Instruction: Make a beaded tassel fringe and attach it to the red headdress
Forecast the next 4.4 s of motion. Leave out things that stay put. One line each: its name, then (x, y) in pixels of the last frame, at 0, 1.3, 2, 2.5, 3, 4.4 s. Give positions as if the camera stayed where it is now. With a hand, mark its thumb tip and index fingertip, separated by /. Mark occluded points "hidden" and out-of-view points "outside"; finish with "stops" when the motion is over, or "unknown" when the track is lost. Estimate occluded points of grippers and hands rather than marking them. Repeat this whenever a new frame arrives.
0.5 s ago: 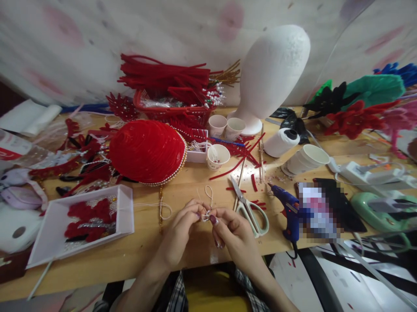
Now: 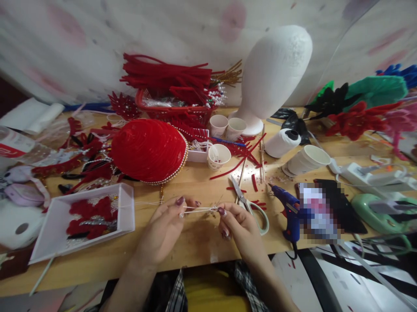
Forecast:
white string fringe with beaded tassels: (207, 211) (204, 206) (204, 214) (204, 216) (197, 215) (206, 210)
left hand: (184, 200)/(187, 204) (191, 201)/(194, 205) (198, 201)/(183, 226) (192, 200)/(176, 225) (183, 205)/(168, 229) (192, 204)/(192, 213)
right hand: (220, 206)/(215, 213) (216, 210)/(212, 214) (212, 202)/(221, 229) (212, 206)/(221, 227) (205, 218)/(201, 200) (216, 211)/(208, 211)

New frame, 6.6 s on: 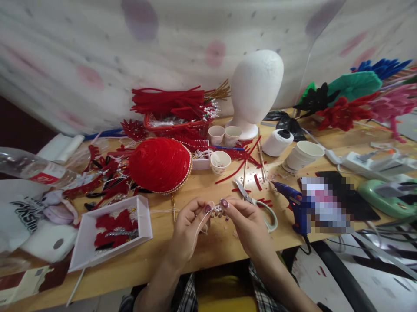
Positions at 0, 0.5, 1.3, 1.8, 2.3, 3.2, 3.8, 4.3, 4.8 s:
white string fringe with beaded tassels: (217, 210) (215, 209) (216, 211) (208, 203) (210, 202) (211, 205) stops
blue hot glue gun: (296, 201) (296, 201) (296, 201) (296, 201) (319, 229) (256, 234) (257, 236) (256, 234) (254, 235)
left hand: (213, 206)/(212, 211) (199, 196)/(203, 205) (200, 201)/(203, 204) (193, 198)/(195, 201) (195, 194)/(197, 202) (199, 200)/(201, 202) (200, 200)/(203, 203) (200, 199)/(202, 203) (198, 197)/(200, 204)
right hand: (221, 202)/(217, 212) (223, 204)/(220, 212) (222, 206)/(216, 210) (297, 218)/(312, 225) (289, 231)/(290, 223) (247, 244)/(254, 246) (248, 246)/(253, 244) (246, 242)/(251, 241) (245, 244)/(247, 242)

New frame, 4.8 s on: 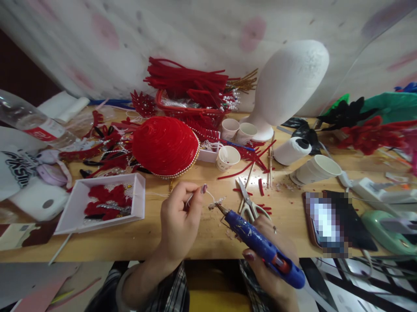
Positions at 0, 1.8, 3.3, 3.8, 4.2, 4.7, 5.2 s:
white string fringe with beaded tassels: (216, 204) (174, 224) (173, 218) (177, 217) (191, 209) (211, 196) (210, 191)
blue hot glue gun: (259, 244) (261, 248) (253, 249) (253, 247) (253, 247) (303, 243) (258, 247)
left hand: (202, 189)/(203, 197) (195, 169)/(188, 195) (213, 192)/(203, 206) (198, 178)/(198, 199) unknown
right hand: (244, 249)/(244, 246) (245, 269)/(228, 256) (219, 265)/(228, 254) (221, 263)/(228, 251) (221, 254)/(226, 252) (280, 241)/(261, 231) (224, 239)/(239, 241)

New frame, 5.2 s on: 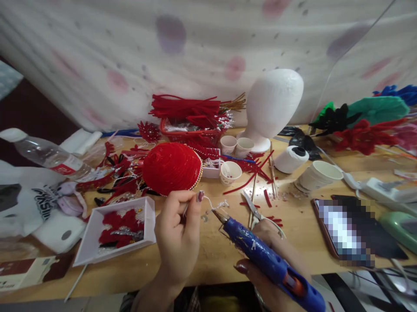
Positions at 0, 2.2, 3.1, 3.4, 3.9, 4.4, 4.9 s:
white string fringe with beaded tassels: (216, 209) (209, 210) (211, 223) (208, 221) (216, 226) (218, 232) (216, 233)
blue hot glue gun: (267, 262) (303, 220) stops
scissors with pale green handles: (257, 215) (257, 215) (257, 215) (257, 215) (257, 215) (258, 223) (262, 227)
left hand: (197, 196)/(199, 205) (194, 199)/(194, 203) (197, 212)/(194, 214) (194, 211)/(189, 211) (201, 213)/(195, 213) (204, 219)/(201, 222) (203, 219)/(201, 223)
right hand: (233, 256)/(249, 257) (304, 240)/(317, 248) (325, 274)/(330, 289) (375, 274)/(406, 262) (382, 293)/(380, 296) (269, 238)/(263, 222) (272, 240)/(272, 248)

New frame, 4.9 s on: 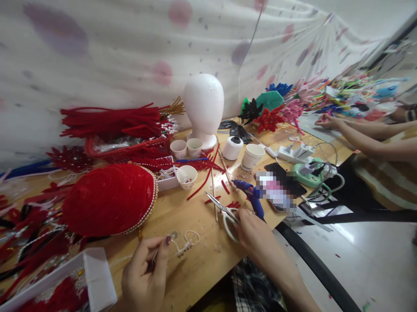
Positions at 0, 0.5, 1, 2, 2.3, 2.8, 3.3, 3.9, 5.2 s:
white string fringe with beaded tassels: (184, 248) (177, 239) (180, 242) (176, 240) (179, 240) (190, 236) (193, 245) (216, 188) (199, 161)
scissors with pale green handles: (227, 215) (228, 248) (220, 255) (225, 225) (222, 221) stops
left hand: (167, 241)/(166, 245) (159, 234)/(160, 239) (170, 234)/(171, 237) (154, 230)/(155, 238) (154, 225)/(153, 236) (170, 216)/(167, 230) (179, 224)/(174, 238) (173, 227)/(173, 228) (165, 205)/(168, 203)
right hand: (236, 223)/(237, 230) (226, 263)/(232, 253) (224, 266)/(229, 258) (228, 233)/(232, 233) (221, 226)/(216, 226) (203, 225)/(204, 231) (207, 229)/(209, 235) (234, 187)/(232, 192) (218, 151)/(229, 168)

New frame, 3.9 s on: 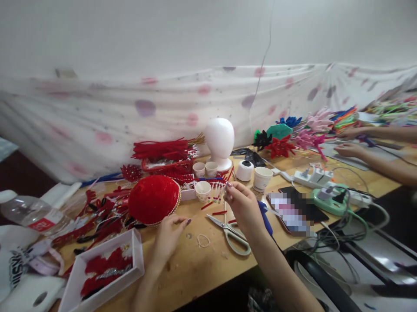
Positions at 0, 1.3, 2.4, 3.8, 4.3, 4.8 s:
white string fringe with beaded tassels: (217, 185) (205, 166) (214, 170) hidden (228, 185) (227, 194)
loose piece of white string: (203, 240) (203, 240) (203, 240) (185, 220) stops
left hand: (189, 219)/(189, 221) (185, 201)/(188, 201) (193, 208)/(194, 206) (190, 203)/(192, 204) (191, 196)/(187, 205) (198, 180)/(203, 178)
right hand: (227, 184)/(229, 191) (214, 160)/(221, 170) (223, 166)/(228, 172) unknown

